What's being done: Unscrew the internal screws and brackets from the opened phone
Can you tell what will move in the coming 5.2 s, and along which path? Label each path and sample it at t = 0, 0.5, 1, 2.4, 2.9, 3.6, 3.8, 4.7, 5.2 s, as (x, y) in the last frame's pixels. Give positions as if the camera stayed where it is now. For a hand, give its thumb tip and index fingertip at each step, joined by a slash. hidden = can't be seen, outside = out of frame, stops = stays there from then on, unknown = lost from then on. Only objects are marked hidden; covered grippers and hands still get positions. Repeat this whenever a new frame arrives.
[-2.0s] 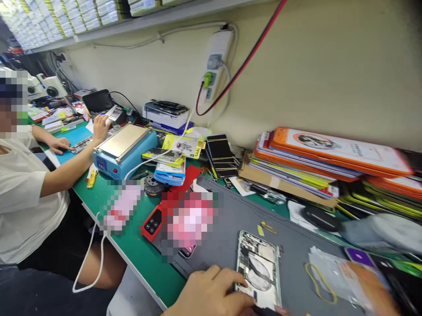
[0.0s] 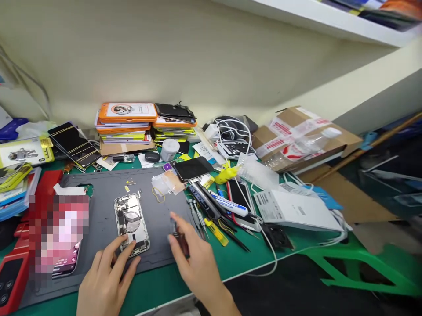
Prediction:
black precision screwdriver: (177, 232) (198, 200) (196, 209) hidden hidden hidden hidden hidden hidden
gray metal precision screwdriver: hidden hidden hidden hidden (176, 195) (175, 202) (177, 196) (162, 216) (121, 248)
black tweezers: hidden hidden hidden (105, 277) (105, 277) (106, 280) (106, 282) (97, 282) hidden
left hand: (133, 258)/(134, 243) (128, 259)/(131, 247) (131, 262)/(132, 255) (108, 262)/(116, 253) (110, 260)/(118, 251) (107, 266)/(118, 256) (106, 268)/(118, 258) (101, 266)/(112, 254) (108, 260)/(116, 249)
right hand: (175, 236)/(172, 215) (197, 207)/(199, 200) (193, 209)/(192, 209) unknown

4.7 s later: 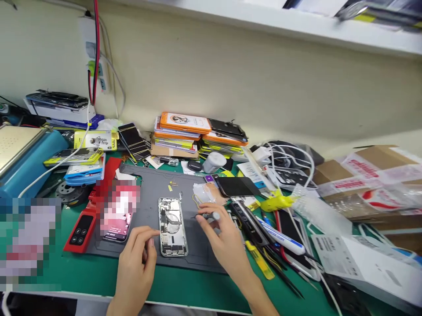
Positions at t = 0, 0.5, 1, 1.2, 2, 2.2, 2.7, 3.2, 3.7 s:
gray metal precision screwdriver: (210, 216) (174, 229) (174, 228) (174, 227) (173, 231) (174, 230) (175, 232) (182, 231) (183, 228)
black tweezers: (145, 252) hidden hidden hidden hidden hidden hidden hidden (152, 241)
left hand: (150, 240)/(158, 234) (153, 239)/(160, 231) (154, 239)/(160, 230) (153, 239)/(160, 229) (153, 240)/(160, 230) (154, 240)/(161, 230) (156, 240)/(161, 230) stops
right hand: (201, 215)/(199, 216) (173, 235)/(180, 220) (172, 233)/(176, 216) (172, 233)/(175, 215) (173, 235)/(175, 218) (173, 237)/(175, 219) (177, 239)/(176, 221) (178, 236)/(187, 216) (179, 235)/(186, 217)

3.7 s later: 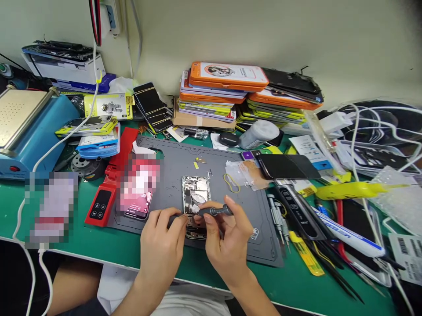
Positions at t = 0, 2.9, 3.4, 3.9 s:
gray metal precision screwdriver: (214, 211) hidden hidden (294, 248)
left hand: (181, 219)/(187, 218) (167, 181)/(167, 183) (163, 182)/(169, 182) (182, 214)/(184, 209)

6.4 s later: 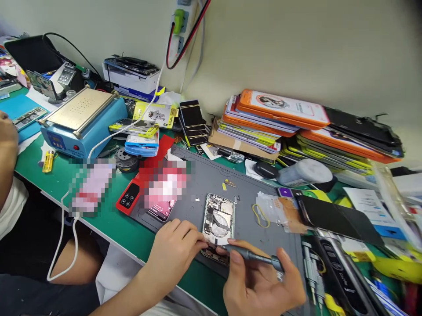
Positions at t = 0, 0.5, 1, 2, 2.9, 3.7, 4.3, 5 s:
gray metal precision screwdriver: (252, 255) (238, 250) (236, 252) (246, 247) (249, 246) (258, 254) (246, 250) (243, 252)
left hand: (203, 238)/(201, 241) (200, 236)/(200, 241) (197, 235)/(199, 241) (206, 237)/(206, 239) (208, 241)/(209, 239) stops
right hand: (225, 246)/(265, 240) (223, 248)/(253, 241) (223, 251)/(238, 240) (231, 247)/(269, 238) (235, 248)/(271, 238) (243, 252)/(274, 240) (233, 252)/(258, 238) (232, 255)/(265, 244)

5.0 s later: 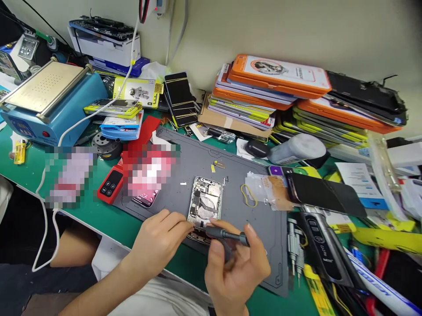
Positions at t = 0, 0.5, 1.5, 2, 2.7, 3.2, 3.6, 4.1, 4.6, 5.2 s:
gray metal precision screwdriver: (226, 235) (229, 236) hidden hidden (249, 247) (253, 249) (256, 252) (230, 222) (248, 221) (220, 217)
left hand: (190, 226)/(193, 226) (192, 227)/(194, 227) (174, 189)/(174, 194) (173, 190)/(177, 193) (175, 189)/(175, 192) (172, 191)/(176, 193) (178, 220)/(185, 220) (180, 224)/(189, 215) (181, 224)/(187, 218) (181, 216)/(188, 212)

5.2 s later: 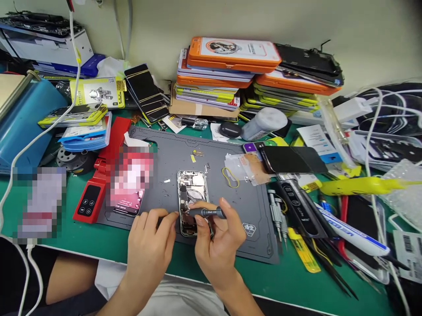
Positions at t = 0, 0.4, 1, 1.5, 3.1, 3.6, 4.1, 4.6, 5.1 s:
black precision screwdriver: hidden hidden hidden hidden (276, 198) (273, 207) (267, 220) (211, 231) (213, 240)
gray metal precision screwdriver: (206, 212) (199, 220) (201, 211) (202, 211) (213, 217) stops
left hand: (171, 219)/(177, 214) (169, 220)/(176, 216) (168, 221)/(175, 216) (169, 221)/(176, 216) (168, 223)/(173, 225) (168, 226)/(172, 234) (174, 229)/(174, 233) (174, 226)/(178, 226) (176, 226)/(181, 225)
right hand: (199, 216)/(217, 200) (191, 217)/(196, 206) (196, 217)/(211, 199) (199, 220)/(219, 202) (264, 199)/(272, 201) unknown

